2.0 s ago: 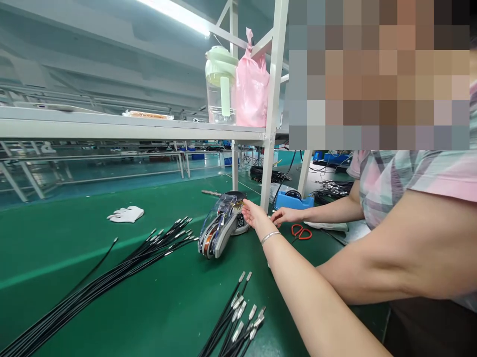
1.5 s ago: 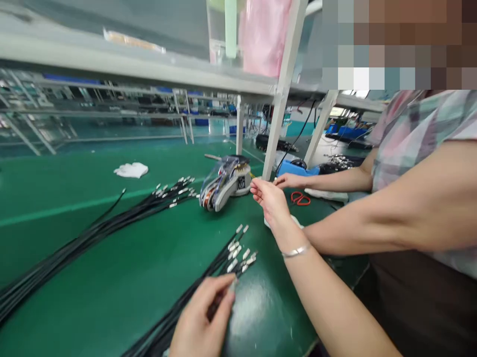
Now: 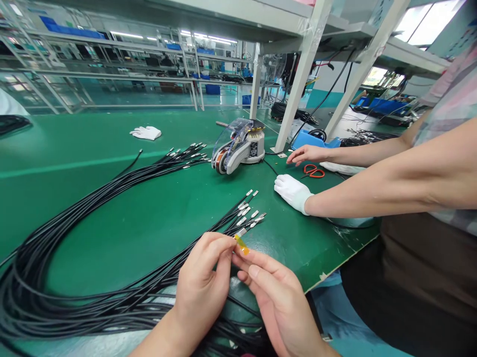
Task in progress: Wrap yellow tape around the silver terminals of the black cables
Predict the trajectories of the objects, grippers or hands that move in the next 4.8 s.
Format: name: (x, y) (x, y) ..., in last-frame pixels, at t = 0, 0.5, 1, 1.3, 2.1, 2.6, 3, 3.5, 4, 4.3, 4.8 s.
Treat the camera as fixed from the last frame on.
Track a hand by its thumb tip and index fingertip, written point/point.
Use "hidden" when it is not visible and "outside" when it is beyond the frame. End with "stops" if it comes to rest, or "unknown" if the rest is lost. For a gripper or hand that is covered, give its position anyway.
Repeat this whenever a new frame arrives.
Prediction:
black cable with silver terminal: (238, 236) (240, 234) (241, 233) (241, 233) (242, 233) (244, 238) (246, 240) (246, 241) (247, 240) (243, 237) (249, 240)
yellow tape strip: (241, 245) (244, 243) (245, 245) (244, 245) (244, 242) (244, 245) (243, 244) (243, 244) (246, 244) (243, 245) (251, 250)
left hand: (230, 248)/(240, 247) (229, 249)/(242, 242) (229, 248)/(241, 242) (229, 249)/(242, 238) (233, 246)/(239, 238) (234, 249)/(241, 242) (240, 243)/(239, 252) (244, 243)/(239, 260) (245, 243)/(241, 257) (240, 240)/(238, 256) (242, 251)/(246, 248)
right hand: (249, 264)/(240, 253) (251, 262)/(242, 250) (251, 262)/(242, 252) (251, 264)/(242, 253) (271, 247)/(255, 244) (246, 251)/(246, 260) (247, 252)/(248, 260) (247, 252)/(245, 261) (248, 254)/(248, 262) (246, 256)/(246, 264) (258, 261)/(257, 271)

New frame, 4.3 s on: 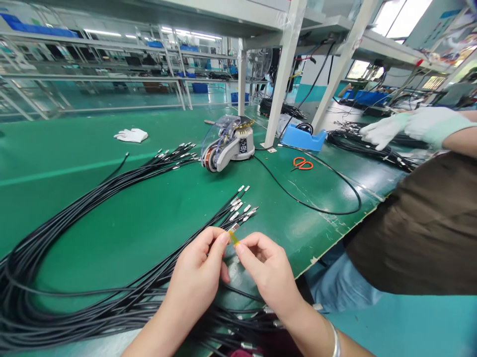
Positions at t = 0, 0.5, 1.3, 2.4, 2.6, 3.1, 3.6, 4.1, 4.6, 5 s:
black cable with silver terminal: (233, 230) (239, 232) (243, 234) (240, 234) (240, 234) (240, 236) (243, 262) (251, 242) (252, 237) (253, 236)
yellow tape strip: (234, 238) (242, 241) (241, 241) (237, 239) (236, 238) (236, 238) (240, 265) (247, 245) (249, 241) (251, 238)
left hand: (231, 233)/(230, 249) (233, 244)/(237, 240) (224, 253)/(243, 247) (236, 239)/(236, 253) (236, 237)/(234, 255) (236, 238)/(232, 261) (243, 266)/(227, 289) (244, 254)/(248, 254) (235, 257)/(253, 245) (233, 250)/(235, 245)
right hand: (237, 248)/(238, 256) (248, 250)/(248, 260) (244, 251)/(243, 263) (241, 247)/(240, 255) (241, 246)/(240, 255) (241, 246)/(238, 256) (243, 266)/(238, 258) (256, 244)/(256, 245) (252, 234)/(258, 244) (256, 233)/(259, 239)

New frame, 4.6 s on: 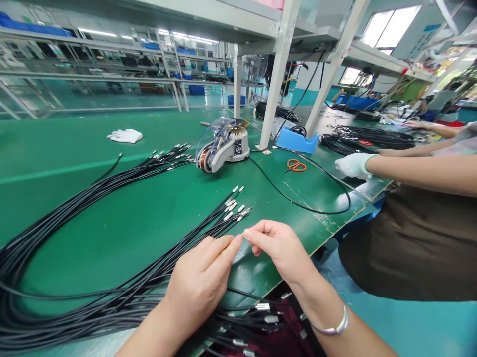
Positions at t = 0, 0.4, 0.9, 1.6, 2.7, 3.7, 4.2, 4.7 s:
black cable with silver terminal: (244, 235) (245, 234) (245, 235) (257, 240) (259, 246) hidden hidden hidden
yellow tape strip: (241, 239) (243, 236) (244, 237) (256, 243) (258, 247) hidden hidden hidden
left hand: (228, 254)/(245, 242) (225, 247)/(229, 243) (208, 265)/(212, 267) (258, 247)/(251, 255) (258, 247)/(256, 265) (232, 222)/(231, 228) unknown
right hand: (244, 231)/(250, 241) (249, 231)/(251, 237) (249, 231)/(253, 236) (261, 237)/(265, 245) (264, 242)/(264, 249) (286, 271)/(285, 280) (256, 208)/(253, 215) (245, 215)/(248, 217)

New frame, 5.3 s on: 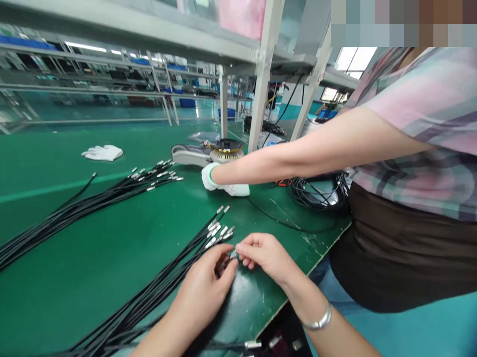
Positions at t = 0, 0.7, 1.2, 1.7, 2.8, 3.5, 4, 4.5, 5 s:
black cable with silver terminal: (234, 254) hidden hidden hidden (225, 249) (217, 256) (212, 257) (208, 258) (203, 259)
yellow tape strip: hidden hidden (239, 152) (252, 164) (238, 254) (225, 261) (219, 256) hidden hidden
right hand: (234, 248)/(240, 257) (242, 149)/(241, 154) (238, 146)/(238, 150) (252, 163)/(252, 168) (253, 260)/(241, 256) (236, 271)/(224, 263) (219, 263)/(219, 257) (225, 262)/(215, 257) (226, 267)/(220, 263)

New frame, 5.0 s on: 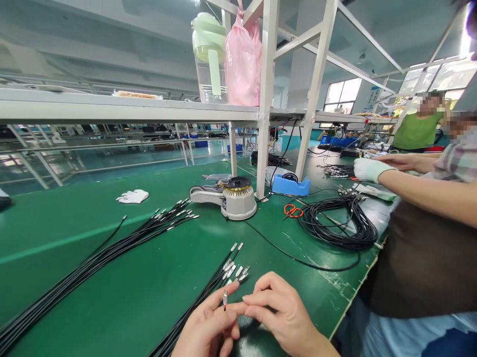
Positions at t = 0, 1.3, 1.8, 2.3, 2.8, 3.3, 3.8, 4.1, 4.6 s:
black cable with silver terminal: (225, 300) hidden hidden (241, 290) (252, 296) (254, 298) (254, 297) (253, 296) (250, 293)
yellow tape strip: hidden hidden hidden (253, 193) (256, 308) (255, 308) (256, 310) (255, 308) (252, 302)
right hand: (248, 310)/(241, 305) (269, 208)/(267, 211) (248, 184)/(248, 186) (255, 191)/(254, 194) (261, 317)/(253, 311) (263, 318)/(252, 311) (261, 318)/(251, 309) stops

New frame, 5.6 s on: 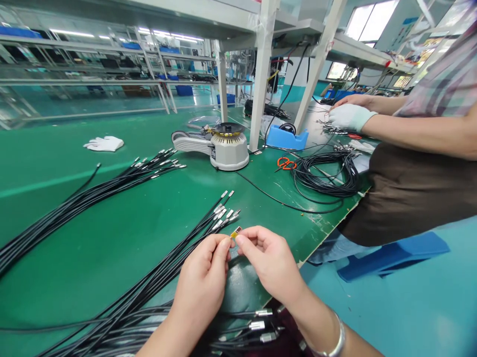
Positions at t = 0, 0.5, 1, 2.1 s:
black cable with silver terminal: (236, 231) (239, 253) (250, 248) (257, 259)
yellow tape strip: (233, 235) (236, 259) (248, 251) (255, 260)
left hand: (231, 241)/(232, 250) (235, 259)/(227, 280) (252, 255)/(251, 262) (254, 262)/(253, 282)
right hand: (237, 239)/(235, 241) (238, 260)/(230, 251) (251, 244)/(252, 248) (262, 255)/(262, 261)

